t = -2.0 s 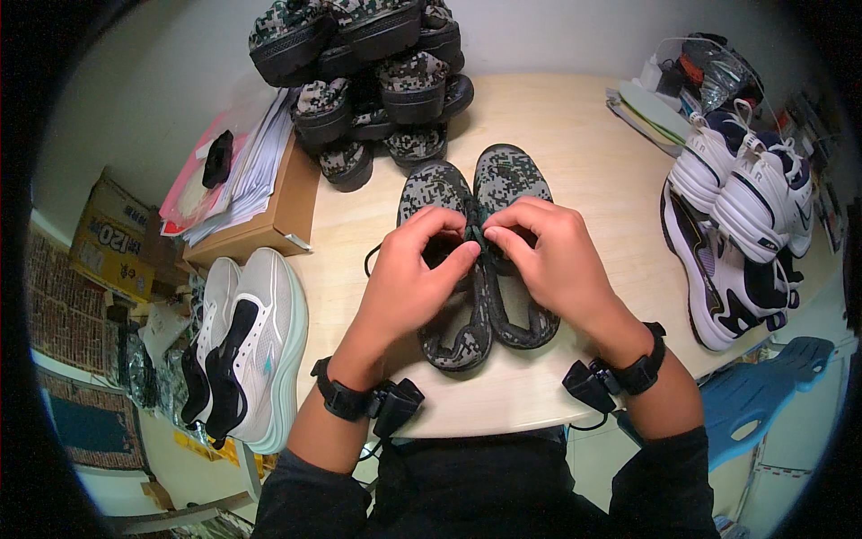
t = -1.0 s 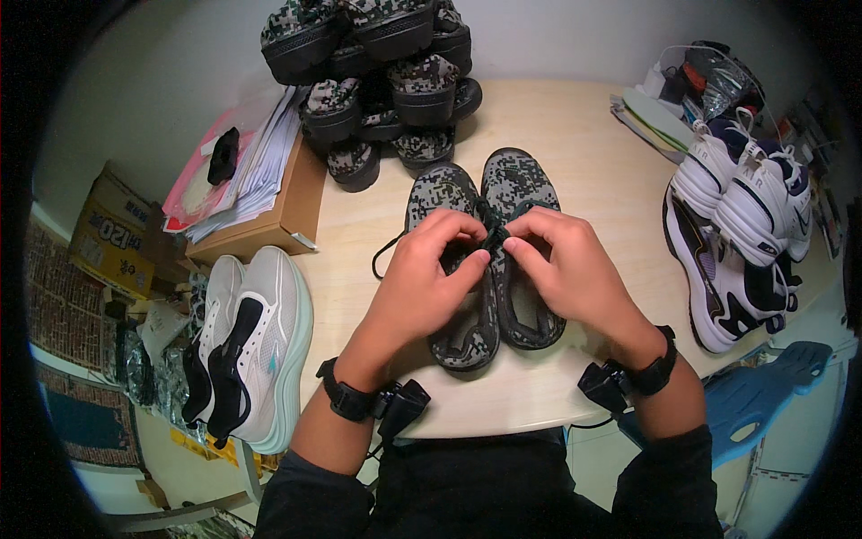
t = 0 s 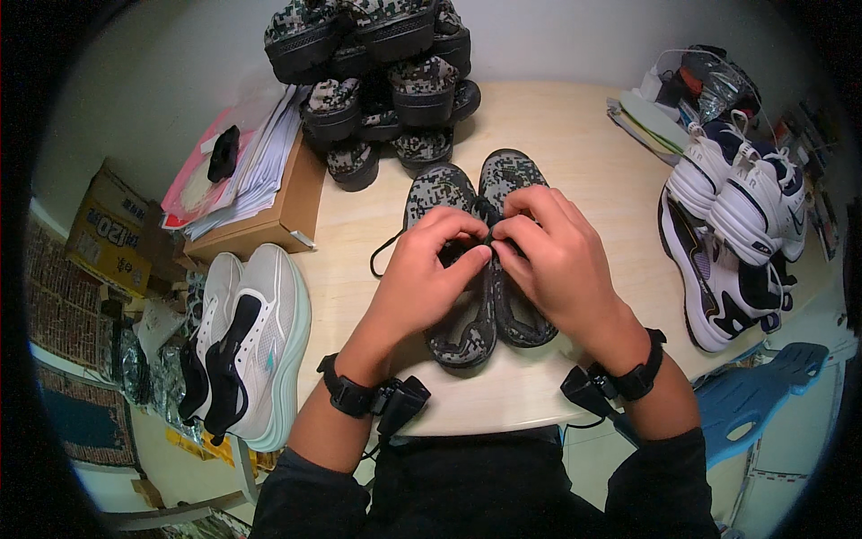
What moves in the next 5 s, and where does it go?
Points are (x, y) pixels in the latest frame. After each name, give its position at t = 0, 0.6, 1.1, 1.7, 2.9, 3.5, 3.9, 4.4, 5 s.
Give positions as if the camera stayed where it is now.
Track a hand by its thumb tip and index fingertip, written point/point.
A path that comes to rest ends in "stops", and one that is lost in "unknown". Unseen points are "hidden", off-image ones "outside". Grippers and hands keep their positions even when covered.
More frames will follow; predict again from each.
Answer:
black shoelace: (489, 240) (506, 254) (485, 260) (497, 260) (411, 259) (490, 247) stops
left hand: (484, 252)/(482, 235) (491, 261)/(491, 237) (473, 253)/(480, 245) (476, 290)/(488, 277) (375, 203)/(378, 195) (481, 255)/(479, 247) (479, 250)/(475, 244) stops
right hand: (503, 246)/(512, 234) (522, 270)/(527, 247) (524, 252)/(517, 201) (543, 234)/(526, 203) (536, 230)/(528, 194) (503, 259)/(506, 238) (506, 250)/(520, 233) (500, 258)/(512, 248) (505, 252)/(517, 247)

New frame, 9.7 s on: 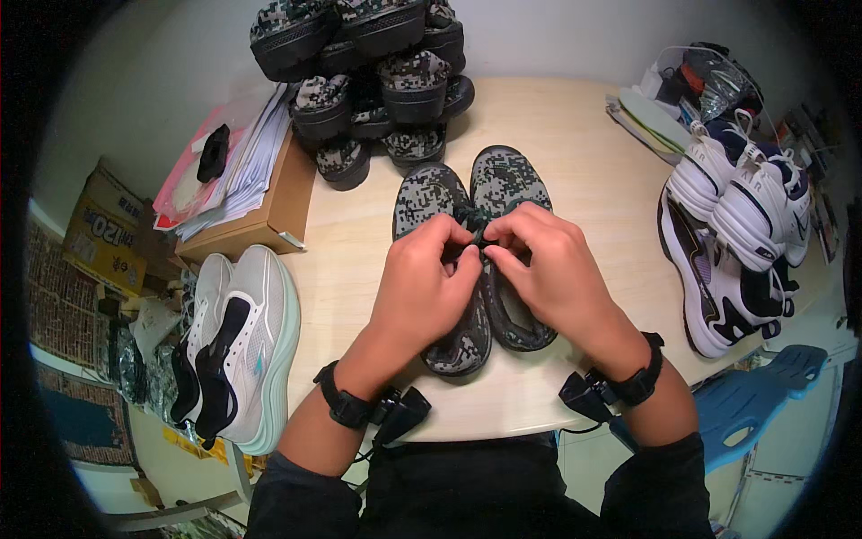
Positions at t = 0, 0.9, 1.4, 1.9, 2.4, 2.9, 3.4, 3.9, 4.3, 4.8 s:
black shoelace: (478, 239) (482, 239) (480, 238) (491, 233) (496, 244) (473, 239) (466, 239) (468, 239) (472, 251) (472, 252)
left hand: (476, 251)/(461, 248) (472, 239)/(465, 244) (471, 239)/(465, 245) (477, 248)/(462, 239) (471, 279)/(457, 239) (437, 261)/(436, 247) (434, 253)/(431, 245) (421, 252)/(424, 241) (462, 301)/(471, 278) (465, 305)/(475, 282)
right hand: (495, 252)/(498, 236) (487, 252)/(494, 235) (500, 251)/(497, 237) (532, 220)/(533, 216) (588, 174)/(570, 179) (527, 240)/(520, 228) (494, 277)/(491, 238) (496, 270)/(491, 233) (497, 266)/(488, 247) (492, 266)/(491, 248)

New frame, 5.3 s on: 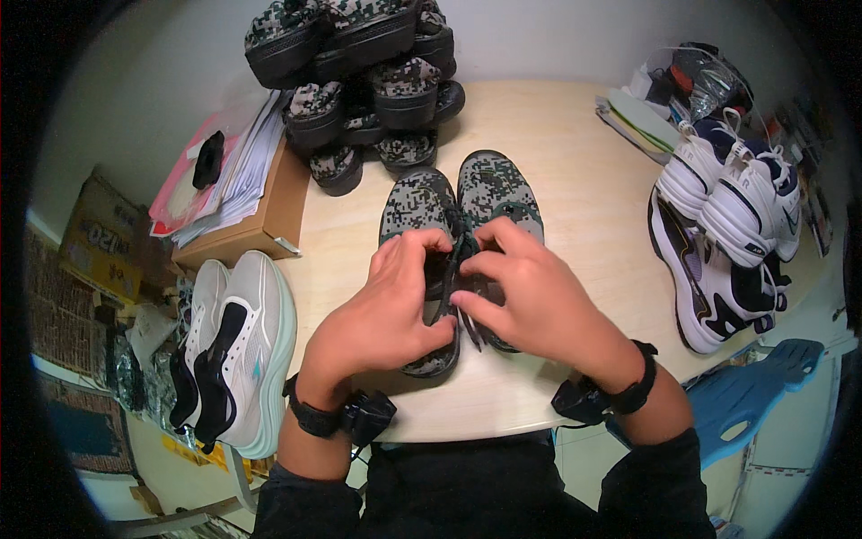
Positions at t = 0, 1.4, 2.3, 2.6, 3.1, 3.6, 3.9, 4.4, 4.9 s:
left hand: (446, 322)/(438, 244) (445, 290)/(453, 273) (440, 298)/(452, 280) (443, 299)/(457, 279) (431, 311)/(451, 285) (449, 370)/(471, 359) (456, 372)/(483, 359) (485, 391)/(508, 372) (468, 305)/(475, 287)
right hand: (466, 296)/(476, 281) (484, 302)/(476, 291) (470, 294)/(478, 273) (466, 279)/(473, 272) (520, 224)/(513, 241) (512, 282)/(528, 296) (520, 278)/(528, 289) (500, 310)/(510, 318) (495, 343)/(499, 327)

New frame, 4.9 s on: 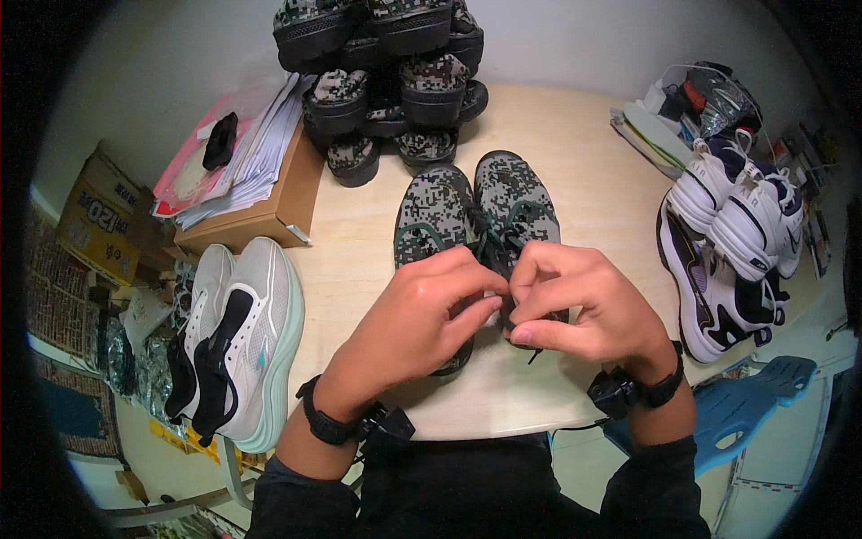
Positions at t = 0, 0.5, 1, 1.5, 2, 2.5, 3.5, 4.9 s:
left hand: (491, 302)/(499, 284) (464, 249)/(456, 266) (470, 264)/(468, 266) (489, 267)/(493, 256) (486, 254)/(484, 261) (486, 254)/(484, 270) (481, 256)/(473, 256) (478, 252)/(482, 255)
right hand: (518, 339)/(522, 324) (524, 270)/(528, 260) (518, 280)/(523, 273) (524, 257)/(520, 244) (507, 250)/(504, 238) (498, 257)/(499, 244) (498, 258)/(504, 242) (501, 268)/(518, 261)

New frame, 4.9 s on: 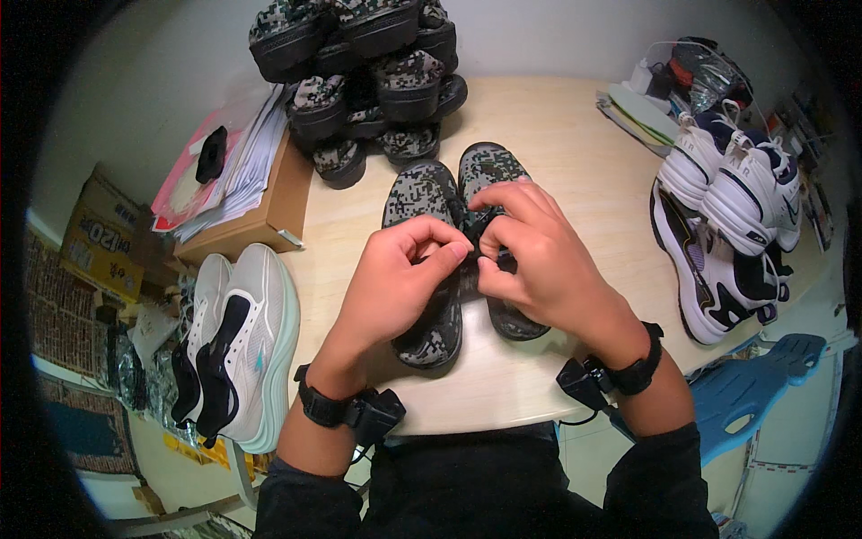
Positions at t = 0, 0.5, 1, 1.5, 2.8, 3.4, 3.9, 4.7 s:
left hand: (459, 244)/(464, 248) (435, 240)/(438, 233) (438, 245)/(440, 255) (436, 225)/(427, 222) (462, 263)/(453, 269) (426, 257)/(414, 252) (431, 277)/(443, 207) (407, 258)/(403, 248)
right hand: (483, 258)/(499, 251) (551, 173)/(550, 208) (514, 226)/(517, 210) (498, 267)/(475, 261) (481, 253)/(479, 240) (517, 240)/(522, 230) (508, 254)/(489, 205) (538, 220)/(533, 204)

